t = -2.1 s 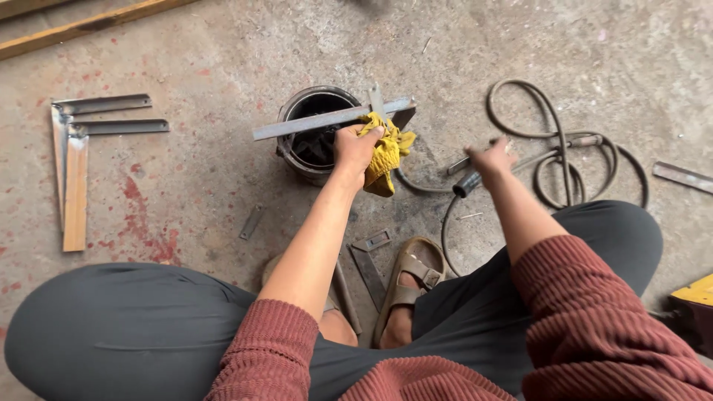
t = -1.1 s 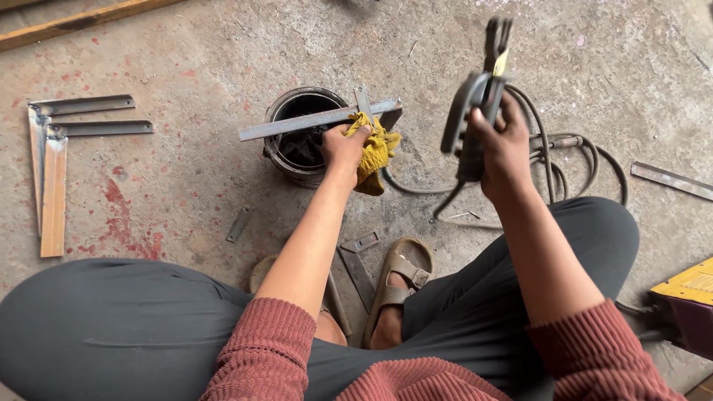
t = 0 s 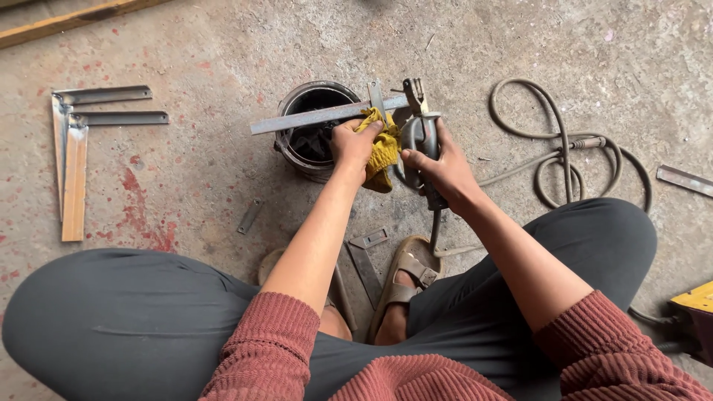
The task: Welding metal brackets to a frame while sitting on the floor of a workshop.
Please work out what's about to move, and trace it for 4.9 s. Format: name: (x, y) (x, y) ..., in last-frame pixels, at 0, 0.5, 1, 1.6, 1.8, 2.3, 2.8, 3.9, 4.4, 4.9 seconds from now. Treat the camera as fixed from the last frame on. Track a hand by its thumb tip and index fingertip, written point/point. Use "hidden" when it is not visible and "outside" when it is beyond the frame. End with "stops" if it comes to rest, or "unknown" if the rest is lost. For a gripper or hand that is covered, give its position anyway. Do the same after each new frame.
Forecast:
welding electrode holder: (423, 139) (416, 142) (414, 144) (422, 134) (422, 138) (433, 120) (403, 125) (407, 134) (407, 135) (398, 131)
yellow cloth: (381, 150) (380, 150) (379, 152) (381, 150) (382, 151) (340, 156) (213, 170) (266, 227) (264, 212) (292, 173)
small flat metal plate: (250, 216) (250, 216) (250, 216) (250, 216) (250, 216) (250, 216) (250, 216) hidden (264, 176) (274, 128)
left hand: (379, 122)/(377, 122) (379, 123)/(378, 125) (379, 124)/(376, 125) (380, 125)/(378, 123) (381, 125)/(378, 124) (336, 131)/(330, 141) (196, 165)/(193, 162) (259, 224)/(254, 220) (258, 197)/(248, 197) (282, 153)/(279, 149)
right hand: (403, 153)/(433, 114) (399, 158)/(433, 117) (395, 164)/(433, 119) (399, 159)/(446, 111) (399, 156)/(444, 111) (407, 134)/(438, 98) (389, 129)/(400, 98) (390, 144)/(416, 105) (384, 150)/(406, 113) (377, 145)/(403, 110)

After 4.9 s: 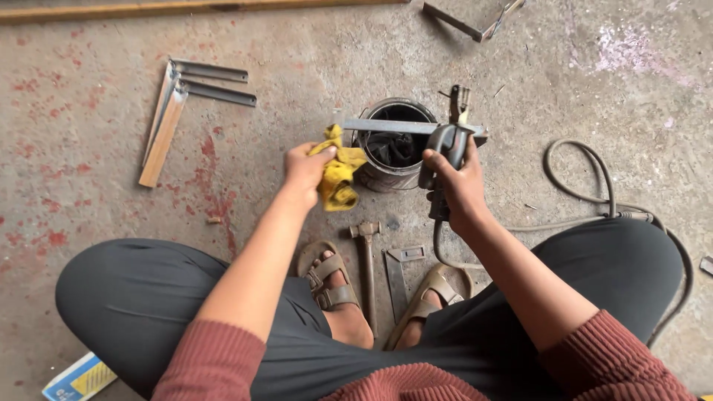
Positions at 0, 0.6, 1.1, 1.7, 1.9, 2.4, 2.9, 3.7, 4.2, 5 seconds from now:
welding electrode holder: (449, 149) (439, 154) (426, 159) (425, 161) (424, 162) (423, 159) (406, 160) (398, 164) stops
yellow cloth: (339, 170) (360, 168) (361, 168) (361, 171) (361, 172) (354, 170) (365, 172) (364, 172) stops
small flat metal plate: (336, 121) (350, 115) (352, 112) (351, 115) (352, 117) (354, 114) (357, 122) (363, 120) stops
left hand: (334, 150)/(332, 146) (356, 147)/(353, 145) (354, 146)/(340, 139) (354, 146)/(351, 132) (358, 146)/(349, 141) (353, 144)/(347, 143) (362, 145)/(355, 145) stops
right hand: (425, 158)/(457, 132) (420, 158)/(443, 145) (405, 167)/(430, 144) (405, 169)/(434, 145) (405, 169)/(435, 146) (401, 167)/(441, 145) (391, 165)/(408, 147) (376, 178)/(418, 146) (373, 182)/(413, 145) (373, 186)/(408, 143)

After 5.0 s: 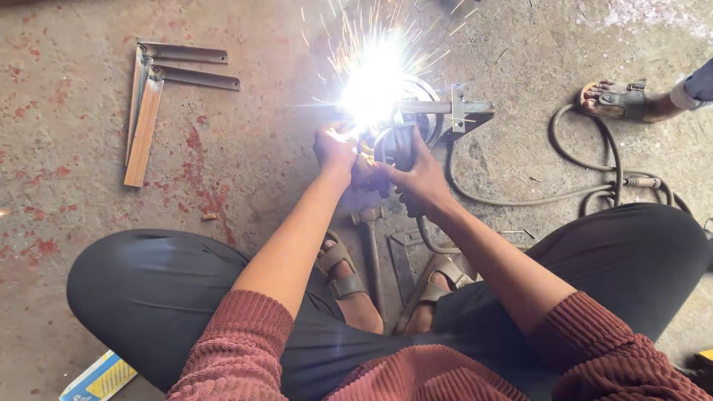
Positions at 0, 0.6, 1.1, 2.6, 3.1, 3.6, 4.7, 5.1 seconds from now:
welding electrode holder: (399, 147) (407, 142) (405, 145) hidden hidden (639, 108) (583, 87) (548, 89)
yellow cloth: (364, 159) (364, 154) (364, 154) (177, 116) (118, 272) hidden (252, 147) (267, 183)
long welding rod: hidden hidden hidden hidden hidden hidden (251, 145) (271, 124)
blue and yellow electrode packet: (99, 378) (99, 378) (99, 378) (99, 378) (99, 378) (67, 384) (173, 244) (173, 244)
left hand: (361, 129)/(352, 126) (365, 123)/(356, 126) (365, 124)/(355, 126) (131, 128)/(136, 139) (102, 259)/(98, 247) (197, 203)/(195, 199) (251, 118)/(217, 84) (278, 142)/(281, 132)
right hand: (377, 170)/(412, 121) (381, 166)/(433, 121) (379, 169)/(430, 122) unknown

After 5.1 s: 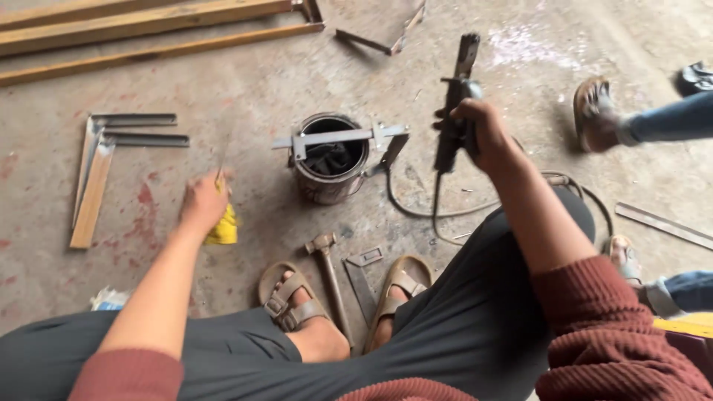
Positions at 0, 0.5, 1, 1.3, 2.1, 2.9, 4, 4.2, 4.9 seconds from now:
welding electrode holder: (459, 107) (416, 159) (404, 171) (403, 180) (411, 225) (410, 213) (396, 252) stops
yellow cloth: (223, 223) (194, 181) (199, 186) (198, 199) (281, 239) (369, 296) (366, 338) stops
long welding rod: (222, 165) (283, 142) (282, 150) (272, 164) (349, 163) (384, 129) (377, 175) stops
left hand: (231, 181)/(232, 172) (268, 131)/(266, 134) (271, 142)/(271, 142) (264, 153)/(264, 157) (289, 175)/(275, 186) (399, 260)/(396, 228) (399, 301)/(402, 276) stops
right hand: (457, 112)/(449, 102) (424, 179)/(398, 174) (415, 191)/(390, 175) (403, 201)/(394, 175) (402, 235)/(411, 204) (401, 246)/(422, 184) (396, 286)/(405, 231) stops

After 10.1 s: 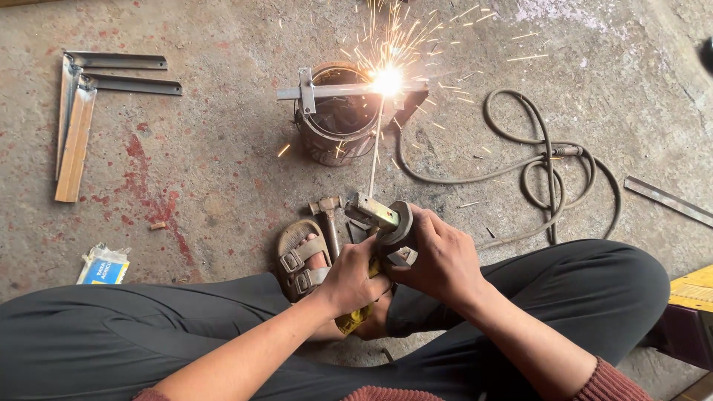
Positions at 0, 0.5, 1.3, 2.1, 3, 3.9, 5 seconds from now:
welding electrode holder: (393, 225) (394, 225) (392, 225) (393, 226) (392, 226) (394, 227) (514, 188)
yellow cloth: (352, 320) (352, 319) (353, 321) (354, 323) (355, 322) (354, 322) (397, 278)
long welding rod: (377, 140) (374, 141) (377, 143) (378, 144) (377, 146) (378, 145) (504, 94)
left hand: (388, 275)/(396, 245) (388, 275)/(396, 246) (389, 277)/(398, 249) (386, 279)/(397, 248) (392, 277)/(400, 247) (388, 279)/(398, 245) (403, 288)/(426, 223)
right hand: (384, 262)/(403, 204) (387, 263)/(405, 206) (385, 262)/(405, 206) (389, 265)/(407, 206) (384, 264)/(406, 207) (387, 265)/(407, 207) (469, 206)/(508, 172)

